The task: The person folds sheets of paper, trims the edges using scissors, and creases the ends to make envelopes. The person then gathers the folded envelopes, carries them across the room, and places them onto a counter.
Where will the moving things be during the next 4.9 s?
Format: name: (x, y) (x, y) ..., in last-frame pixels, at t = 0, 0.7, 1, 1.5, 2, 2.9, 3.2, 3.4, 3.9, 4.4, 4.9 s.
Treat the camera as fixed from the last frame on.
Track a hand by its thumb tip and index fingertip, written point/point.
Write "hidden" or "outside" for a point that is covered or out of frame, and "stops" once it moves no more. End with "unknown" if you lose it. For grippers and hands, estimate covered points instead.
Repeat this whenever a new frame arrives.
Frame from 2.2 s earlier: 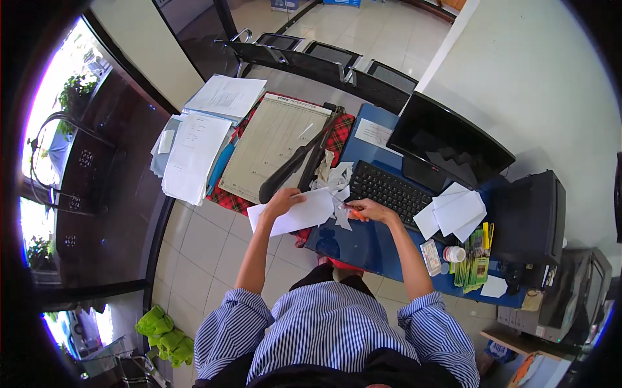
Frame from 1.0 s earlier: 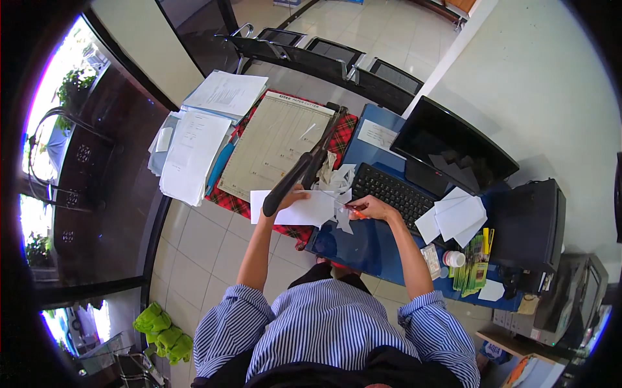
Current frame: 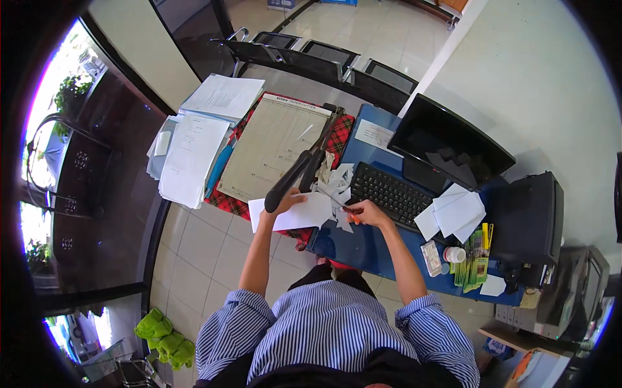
white paper envelope: (294, 212) (336, 205) (368, 214) (456, 218) (453, 208) (457, 214) (458, 214) (466, 213) stops
white paper envelope: (426, 224) (426, 224) (426, 224) (426, 224) (426, 224) (444, 211) (429, 214) (417, 214) (413, 239) (331, 249) (303, 237)
stack of white envelopes: (459, 211) (459, 211) (459, 211) (459, 211) (460, 198) (468, 218) (471, 215) hidden hidden hidden hidden
left hand: (304, 197)/(296, 200) (327, 188)/(330, 193) (365, 188)/(365, 189) (434, 208)/(436, 199) (450, 208)/(446, 197) (444, 206)/(441, 192) (428, 212)/(421, 202) (426, 222)/(423, 217) (414, 233)/(417, 233) (331, 232)/(326, 228) (305, 218)/(299, 215)
right hand: (348, 221)/(345, 215) (355, 214)/(356, 204) (380, 238)/(385, 220) (455, 227)/(467, 227) (451, 217)/(466, 222) (466, 221)/(483, 218) (470, 221)/(489, 218) (479, 220)/(499, 215) (422, 226)/(428, 206) (350, 224)/(351, 217) (349, 220)/(347, 213)

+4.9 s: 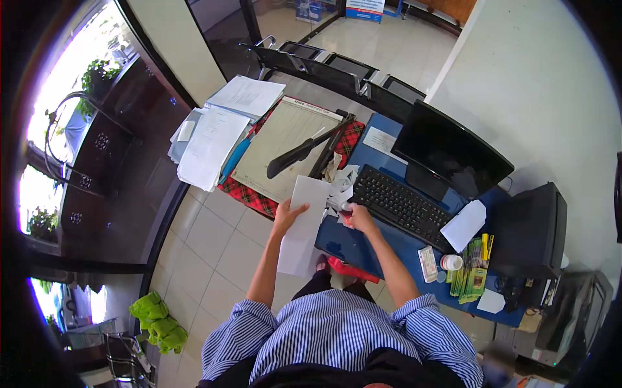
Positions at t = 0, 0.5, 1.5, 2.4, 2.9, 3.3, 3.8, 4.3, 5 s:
white paper envelope: (303, 226) (304, 214) (307, 213) (293, 203) (294, 199) (294, 197) (294, 198) (328, 199) (372, 214)
orange-handled scissors: (345, 213) (351, 220) (346, 215) (360, 211) (359, 208) (356, 207) (355, 208) hidden hidden
left hand: (307, 206)/(302, 204) (308, 195)/(305, 197) (314, 195)/(309, 195) (313, 193)/(304, 190) (313, 188)/(304, 185) (310, 189)/(301, 186) (311, 189)/(301, 186) (310, 171)/(310, 167) (330, 184)/(314, 173)
right hand: (349, 216)/(348, 210) (345, 218)/(341, 214) (338, 212)/(336, 212) (354, 214)/(351, 212) (352, 211)/(350, 209) (352, 211)/(349, 206) (350, 210)/(349, 207) (342, 216)/(347, 211) (402, 226)/(406, 215)

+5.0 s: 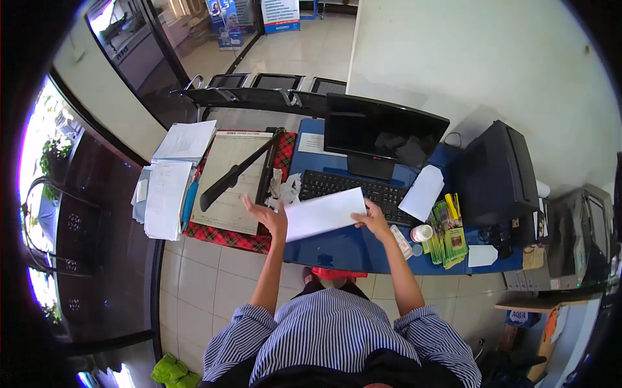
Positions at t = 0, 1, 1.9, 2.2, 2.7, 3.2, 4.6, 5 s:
white paper envelope: (322, 214) (265, 246) (263, 235) (262, 235) (262, 235) (260, 234) (243, 226) (243, 226)
left hand: (271, 199)/(252, 195) (257, 224)/(255, 224) (261, 212)/(260, 214) (260, 212)/(260, 214) (261, 212)/(260, 213) (257, 212)/(259, 213) (258, 214)/(246, 214) (257, 212)/(244, 214)
right hand: (352, 216)/(353, 204) (297, 223)/(294, 219) (288, 218)/(283, 216) (286, 218)/(283, 216) (286, 220)/(284, 216) (296, 222)/(291, 217) stops

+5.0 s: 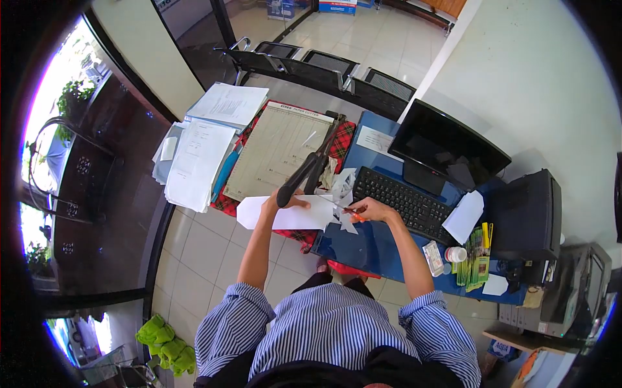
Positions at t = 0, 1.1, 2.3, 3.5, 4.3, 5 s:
white paper envelope: (288, 213) (328, 218) (406, 235) (404, 237) (391, 255) (421, 237)
orange-handled scissors: (354, 214) (347, 229) stops
left hand: (306, 201)/(290, 200) (326, 192)/(326, 194) (395, 260)/(395, 249) (386, 272)/(386, 268) (367, 248)/(364, 235) (394, 271)/(401, 263)
right hand: (351, 221)/(346, 215) (346, 225)/(346, 208) (412, 270)/(410, 265) (407, 275)/(408, 268) (429, 252)/(432, 236) (404, 261)/(419, 249)

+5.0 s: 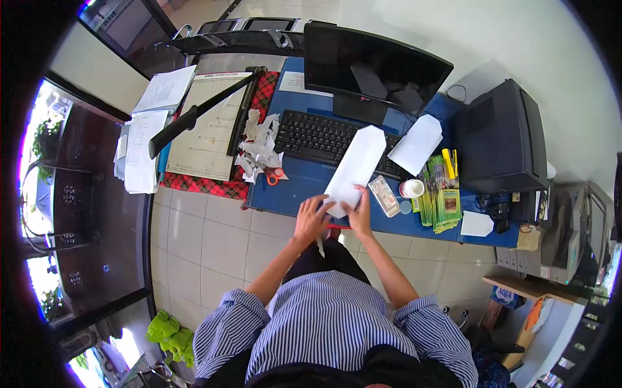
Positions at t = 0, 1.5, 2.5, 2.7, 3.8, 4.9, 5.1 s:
right hand: (341, 201)/(356, 185) (345, 219)/(345, 206) (350, 214)/(361, 204) (351, 213)/(361, 202) (352, 212)/(361, 205) (339, 219)/(337, 209) (353, 220)/(351, 209)

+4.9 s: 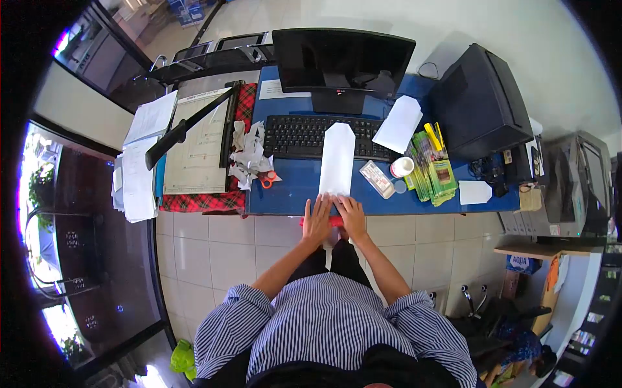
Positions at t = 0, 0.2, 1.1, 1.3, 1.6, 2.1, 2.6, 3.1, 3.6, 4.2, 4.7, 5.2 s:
left hand: (326, 216)/(329, 200) (333, 214)/(330, 197) (325, 205)/(324, 198) (321, 204)/(319, 199) (320, 204)/(319, 200) (321, 203)/(319, 199) (324, 201)/(318, 191) (334, 202)/(324, 195) (333, 200)/(322, 196) (323, 199)/(318, 194) stops
right hand: (337, 209)/(333, 199) (350, 207)/(347, 196) (392, 172)/(401, 167) (402, 167)/(407, 161) (340, 193)/(331, 190) (347, 197)/(338, 195) (339, 200)/(336, 183) (340, 198)/(335, 179) (342, 198)/(337, 179) (343, 195)/(338, 178) (341, 194)/(334, 180) (340, 196)/(333, 180)

